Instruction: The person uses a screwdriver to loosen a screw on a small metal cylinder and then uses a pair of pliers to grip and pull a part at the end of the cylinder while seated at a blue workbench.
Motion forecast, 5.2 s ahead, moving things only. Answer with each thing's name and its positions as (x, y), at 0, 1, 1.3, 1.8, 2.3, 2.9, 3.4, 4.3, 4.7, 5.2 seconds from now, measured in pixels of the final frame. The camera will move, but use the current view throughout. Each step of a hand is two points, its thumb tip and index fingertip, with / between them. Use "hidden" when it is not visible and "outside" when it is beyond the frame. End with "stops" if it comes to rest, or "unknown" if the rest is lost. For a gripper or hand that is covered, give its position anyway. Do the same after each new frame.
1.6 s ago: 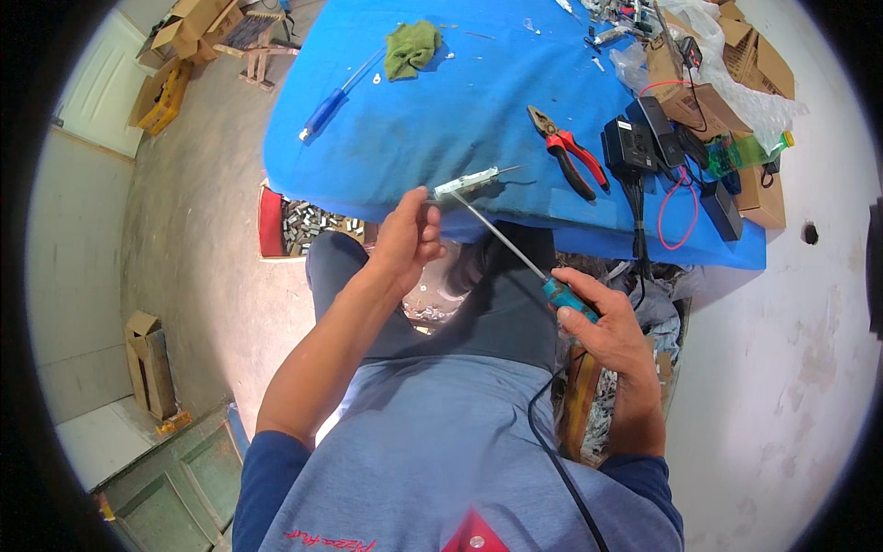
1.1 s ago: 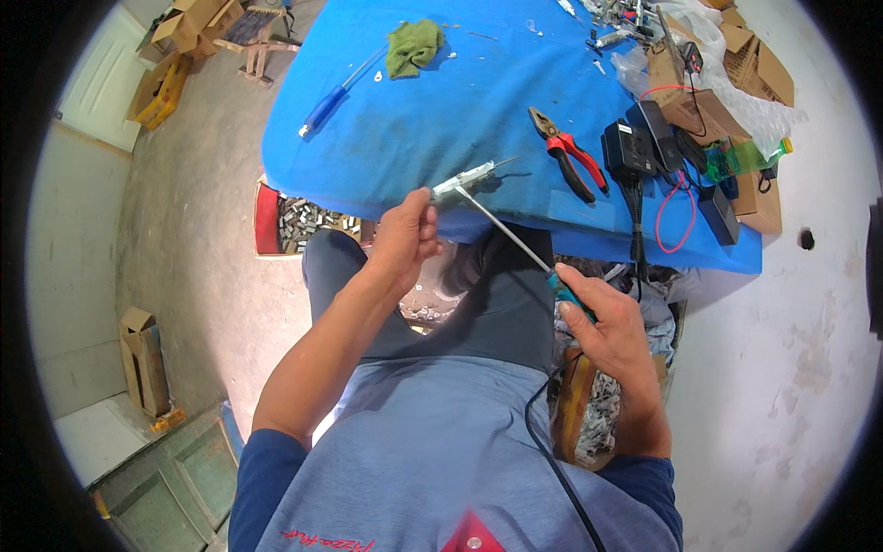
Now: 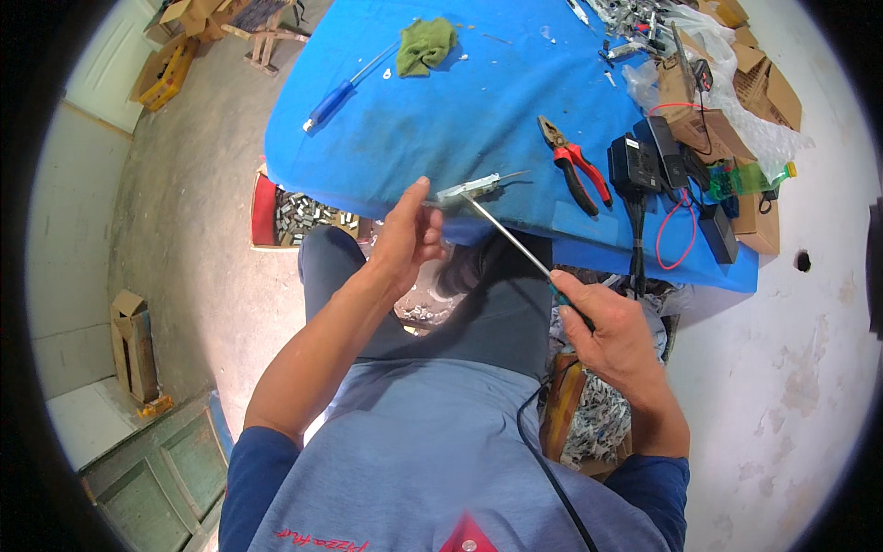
teal-handled screwdriver: (546, 275) (551, 269) (555, 262) (562, 245) (554, 251) (587, 162) (518, 125) (449, 123) stops
small metal cylinder with plastic fitting: (441, 199) (446, 196) (447, 196) (449, 196) (447, 195) (449, 200) (433, 213) (472, 312) (490, 352) (496, 358)
left hand: (428, 184)/(429, 222) (436, 194)/(434, 221) (438, 194)/(433, 220) (441, 193)/(443, 224) (435, 191)/(438, 224) (438, 194)/(437, 228) (413, 213)/(421, 250) (465, 316)/(470, 332) (488, 361)/(478, 381) (492, 365)/(485, 378)
right hand: (566, 315)/(561, 274) (572, 299)/(562, 269) (582, 298)/(573, 263) (595, 277)/(577, 244) (584, 282)/(571, 250) (592, 209)/(600, 177) (511, 167)/(538, 144) (476, 300)/(477, 271) (497, 343)/(500, 313) (499, 349)/(509, 321)

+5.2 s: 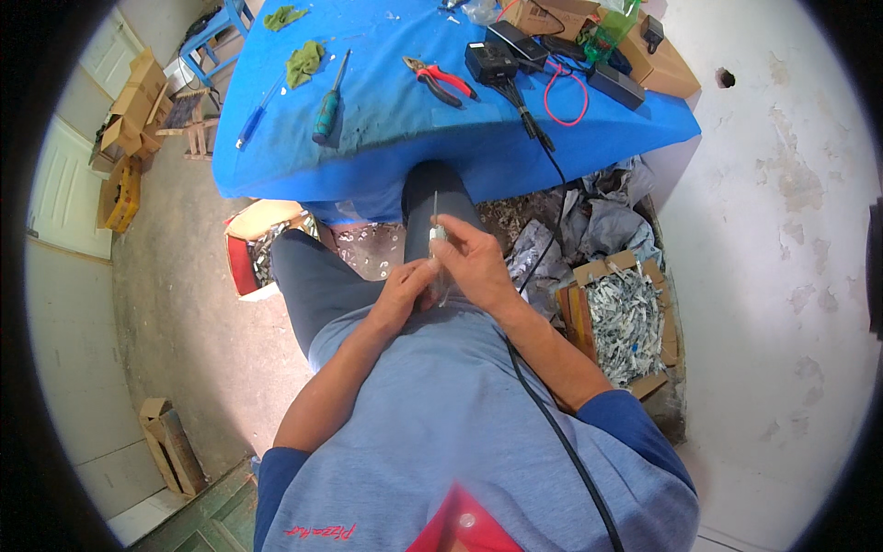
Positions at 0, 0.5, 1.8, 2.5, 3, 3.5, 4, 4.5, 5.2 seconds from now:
small metal cylinder with plastic fitting: (439, 255) (439, 254) (419, 259) (445, 279) (453, 291) (440, 287) (446, 290) (439, 284) (424, 285)
left hand: (436, 261)/(442, 284) (448, 270)/(445, 286) (433, 261)/(424, 284) (466, 296)/(458, 307) (469, 305)/(454, 310) (464, 298)/(451, 307) (468, 301)/(457, 305) (458, 292)/(448, 298) (448, 289)/(434, 305)
right hand: (434, 242)/(437, 220) (437, 246)/(442, 233) (479, 247)/(466, 236) (472, 261)/(462, 225) (477, 283)/(474, 268) (484, 273)/(473, 262) (477, 281)/(455, 262) (468, 282)/(445, 261) (444, 286)/(439, 274)

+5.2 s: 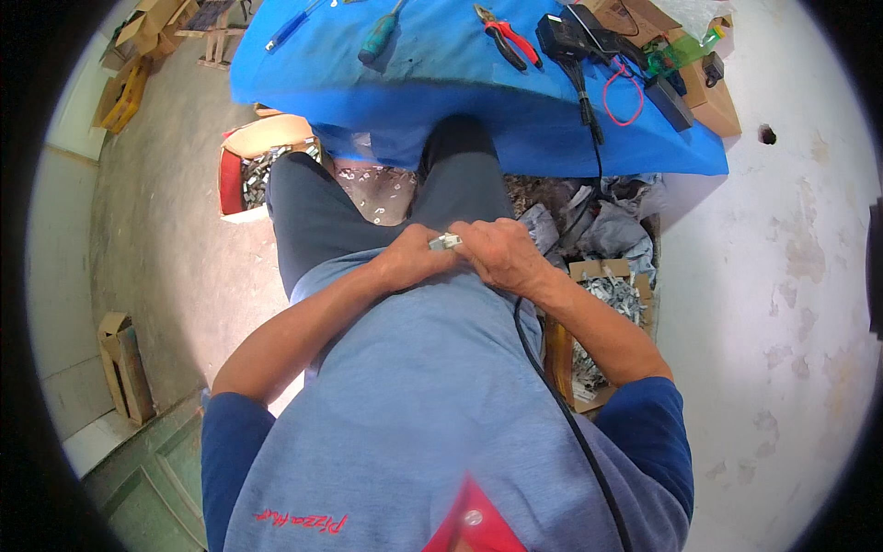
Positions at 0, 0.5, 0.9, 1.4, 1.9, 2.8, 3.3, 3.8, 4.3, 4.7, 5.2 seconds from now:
small metal cylinder with plastic fitting: (439, 243) (427, 240) (427, 226) (430, 235) (422, 230) (415, 242) (411, 202) (435, 226) (433, 232) (439, 239) (421, 224)
left hand: (464, 254)/(443, 268) (443, 249)/(431, 260) (436, 233)/(425, 236) (446, 245)/(438, 251) (434, 238)/(428, 241) (437, 248)/(431, 250) (435, 200)/(434, 210) (465, 226)/(458, 246) (464, 233)/(448, 250) (463, 241)/(449, 256) (449, 220)/(438, 247)
right hand: (461, 250)/(460, 235) (444, 243)/(449, 236) (440, 232)/(449, 224) (455, 237)/(455, 225) (439, 234)/(437, 218) (430, 241)/(421, 236) (432, 185)/(413, 183) (521, 222)/(503, 205) (694, 277)/(706, 275) (469, 227)/(461, 219) (489, 89)/(501, 75)

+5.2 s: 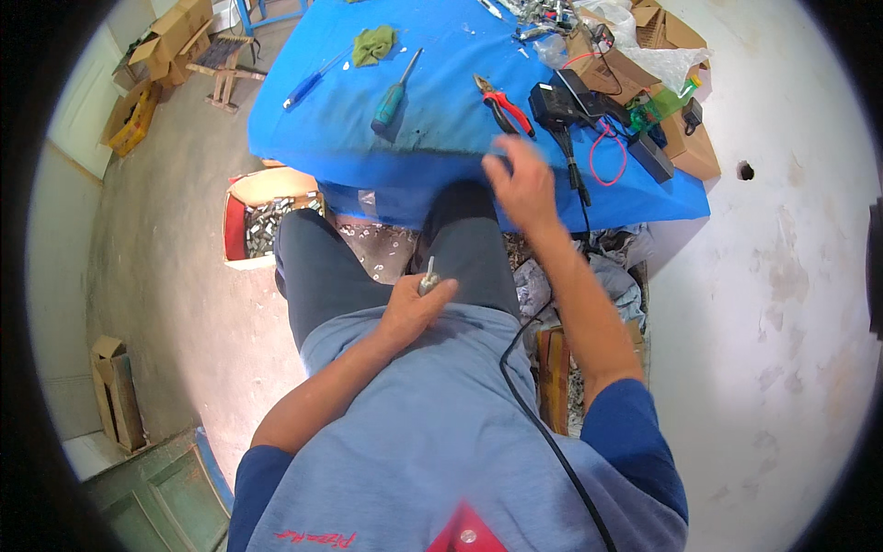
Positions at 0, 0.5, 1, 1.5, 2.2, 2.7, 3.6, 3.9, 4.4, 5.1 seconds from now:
red and black pliers: (498, 101) (507, 99) (531, 251) (511, 292) (490, 292) (485, 292) (497, 336) (510, 321) (449, 275) (450, 260)
small metal cylinder with plastic fitting: (426, 286) (411, 291) (425, 291) (430, 293) (434, 296) (437, 300) (447, 329) (435, 309) (425, 289) (431, 292)
left hand: (452, 283)/(442, 307) (434, 285)/(420, 305) (447, 289)/(431, 309) (453, 293)/(440, 311) (455, 298)/(447, 307) (459, 304)/(458, 302) (465, 326)/(450, 328) (458, 296)/(440, 311) (437, 281)/(425, 293) (448, 298)/(441, 306)
right hand: (488, 161)/(498, 147) (503, 97)/(521, 106) (520, 294)/(509, 240) (502, 317)/(489, 282) (509, 313)/(492, 271) (504, 307)/(488, 267) (498, 358)/(491, 346) (500, 344)/(487, 327) (437, 297)/(441, 280) (447, 283)/(437, 272)

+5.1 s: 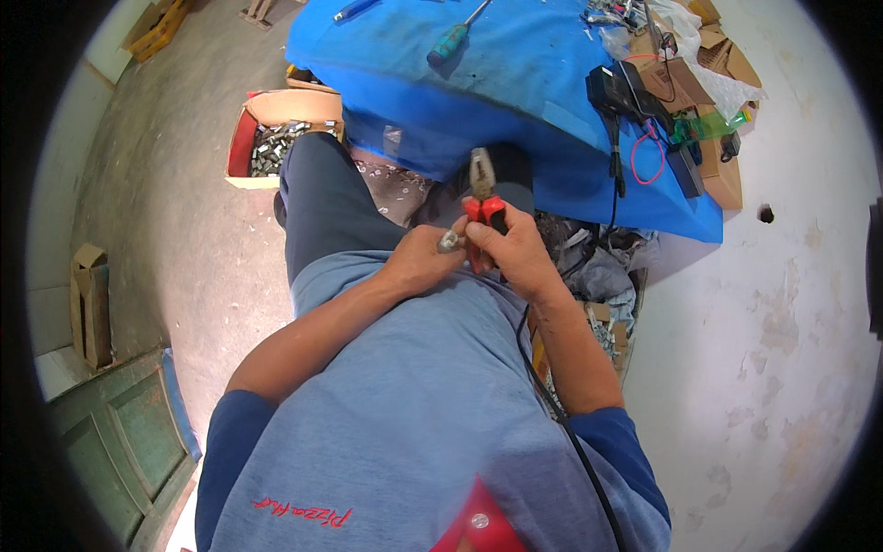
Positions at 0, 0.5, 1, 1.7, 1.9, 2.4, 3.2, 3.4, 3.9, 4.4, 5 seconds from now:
red and black pliers: (484, 211) (501, 273) (493, 271) (497, 270) (499, 271) (503, 275) (505, 281) (499, 283) (500, 277) (487, 266) (487, 267)
small metal cylinder with plastic fitting: (448, 243) (442, 232) (441, 232) (443, 233) (444, 235) (447, 242) (450, 243) (448, 242) (442, 234) (437, 226) (438, 226)
left hand: (466, 252)/(456, 260) (458, 239)/(443, 251) (461, 237)/(450, 250) (459, 239)/(447, 248) (457, 245)/(450, 250) (456, 251)/(451, 255) (471, 250)/(453, 264) (471, 248)/(452, 262) (462, 240)/(446, 255) (456, 229)/(443, 241) (448, 234)/(440, 237)
right hand: (474, 235)/(464, 222) (500, 298)/(491, 288) (498, 298)/(489, 294) (503, 296)/(494, 294) (505, 296)/(493, 291) (514, 300)/(499, 296) (511, 308)/(507, 305) (503, 306)/(502, 304) (517, 308)/(491, 289) (502, 298)/(494, 295) (500, 295)/(497, 295)

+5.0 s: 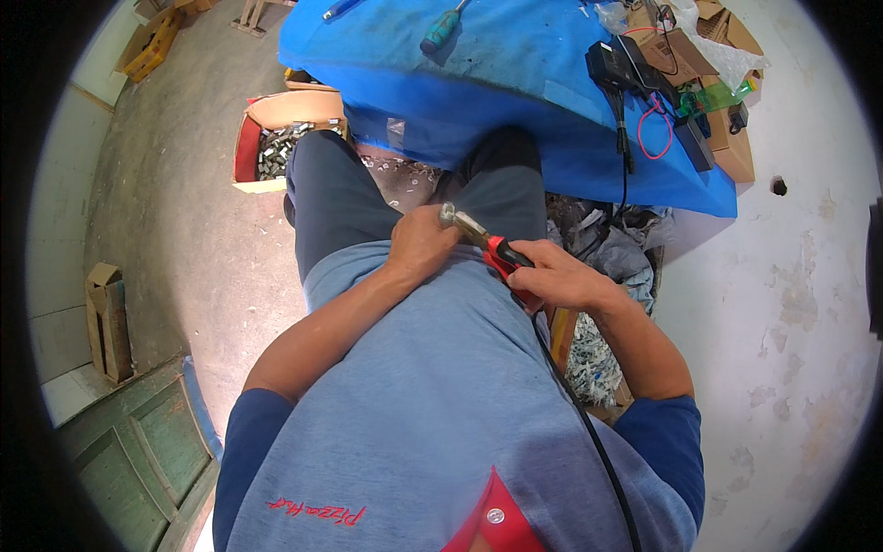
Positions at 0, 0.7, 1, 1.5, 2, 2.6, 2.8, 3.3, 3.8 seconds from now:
red and black pliers: (498, 251) (500, 252) (500, 251) (503, 255) (504, 254) (505, 255) (497, 252) (523, 182) (462, 202)
small metal cylinder with plastic fitting: (447, 214) (452, 215) (452, 215) (454, 216) (454, 218) (454, 220) (453, 221) (447, 224) (455, 235)
left hand: (458, 221)/(450, 225) (459, 226)/(456, 223) (460, 226)/(455, 225) (459, 227)/(451, 223) (461, 226)/(452, 224) (460, 232)/(451, 228) (458, 233)/(452, 229) (466, 221)/(446, 239) (469, 245)/(460, 245)
right hand: (513, 280)/(510, 280) (516, 278)/(500, 270) (516, 276)/(506, 276) (518, 276)/(504, 278) (518, 273)/(504, 277) (516, 279)/(496, 273) (510, 277)/(502, 245) (522, 206)/(508, 192) (461, 229)/(457, 197)

